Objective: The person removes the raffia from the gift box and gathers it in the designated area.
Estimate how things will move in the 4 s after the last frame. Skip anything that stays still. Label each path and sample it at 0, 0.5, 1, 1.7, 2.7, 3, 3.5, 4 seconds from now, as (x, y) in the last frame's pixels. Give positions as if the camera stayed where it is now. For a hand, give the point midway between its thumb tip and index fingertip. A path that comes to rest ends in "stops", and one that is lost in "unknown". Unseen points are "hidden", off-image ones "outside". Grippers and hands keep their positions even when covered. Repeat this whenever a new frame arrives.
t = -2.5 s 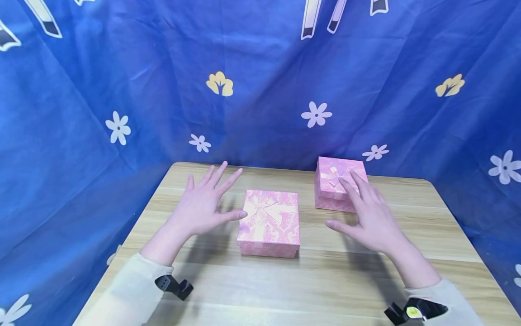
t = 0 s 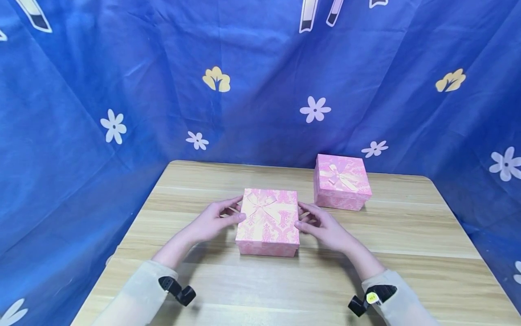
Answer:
pink gift box lid with bow: (269, 216) (269, 216) (269, 216) (270, 215) (272, 209) (272, 207) (275, 199) (279, 190)
left hand: (230, 207) (231, 207) (231, 207) (232, 206) (232, 199) (232, 196) (232, 186) (237, 186)
right hand: (283, 214) (283, 215) (282, 213) (285, 211) (286, 205) (288, 203) (292, 196) (297, 194)

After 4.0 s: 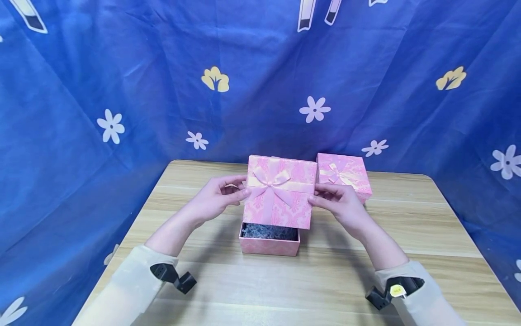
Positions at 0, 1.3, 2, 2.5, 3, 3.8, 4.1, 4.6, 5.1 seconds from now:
pink gift box lid with bow: (279, 191) (281, 192) (280, 191) (272, 190) (257, 189) (225, 192) (213, 194) (203, 199) (195, 203)
left hand: (236, 187) (237, 190) (236, 189) (229, 188) (213, 188) (180, 189) (169, 192) (158, 197) (150, 202)
right hand: (297, 195) (299, 194) (296, 193) (288, 192) (272, 190) (238, 193) (226, 196) (212, 199) (201, 204)

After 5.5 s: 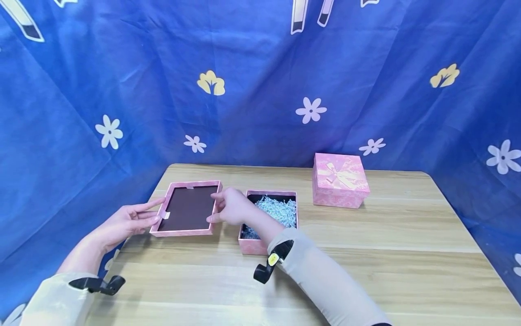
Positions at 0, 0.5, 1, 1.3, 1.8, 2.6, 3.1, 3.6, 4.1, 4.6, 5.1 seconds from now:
pink gift box lid with bow: (189, 208) (188, 215) (189, 221) stops
left hand: (146, 211) (147, 217) (148, 220) (150, 219) (148, 216) (161, 194) (178, 190) (198, 197) (216, 209) (232, 218) (238, 223)
right hand: (194, 208) (193, 216) (194, 218) (195, 219) (194, 215) (208, 206) (226, 199) (247, 194) (256, 199) (257, 204) (254, 208)

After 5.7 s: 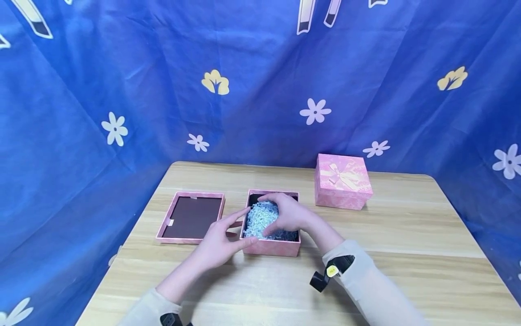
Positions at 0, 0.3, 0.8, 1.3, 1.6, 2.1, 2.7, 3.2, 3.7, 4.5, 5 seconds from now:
light blue raffia bunch: (265, 220) (261, 221) (259, 224) (263, 224) (266, 222) (268, 220) (271, 219) (275, 215) (282, 212) (298, 201) (322, 206)
right hand: (245, 218) (243, 221) (246, 227) (248, 222) (251, 218) (253, 212) (255, 207) (261, 201) (267, 197) (288, 189) (315, 193)

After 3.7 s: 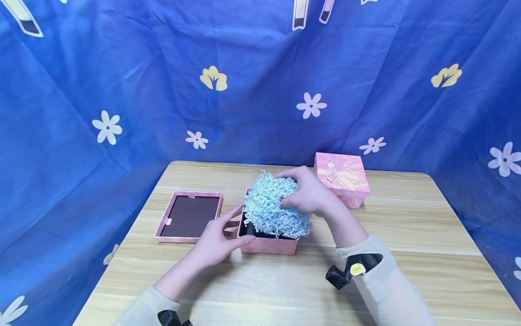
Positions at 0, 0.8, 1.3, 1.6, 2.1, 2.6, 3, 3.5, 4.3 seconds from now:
light blue raffia bunch: (277, 206) (293, 199) (318, 203) (330, 208) (338, 221) (339, 230) (337, 234) stops
right hand: (264, 193) (284, 186) (311, 190) (323, 194) (330, 210) (330, 219) (325, 224) (320, 225) (328, 222)

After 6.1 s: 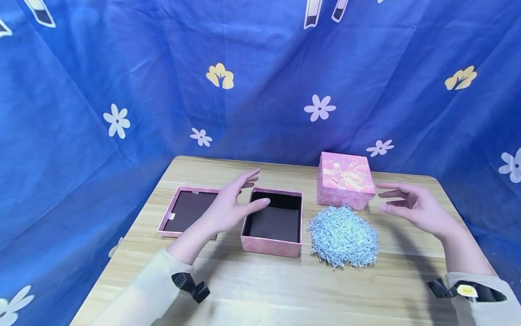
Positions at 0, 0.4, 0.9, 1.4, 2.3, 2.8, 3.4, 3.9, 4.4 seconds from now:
pink gift box lid with bow: (348, 173) (348, 173) (348, 173) (348, 173) (348, 173) (347, 173) (349, 171) (351, 168) (354, 165)
left hand: (251, 185) (274, 171) (298, 160) (315, 157) (313, 167) (314, 169) (316, 166) (316, 162) (315, 158)
right hand: (367, 198) (371, 187) (371, 182) (367, 180) (359, 180) (357, 180) (361, 177) (364, 174) (367, 169)

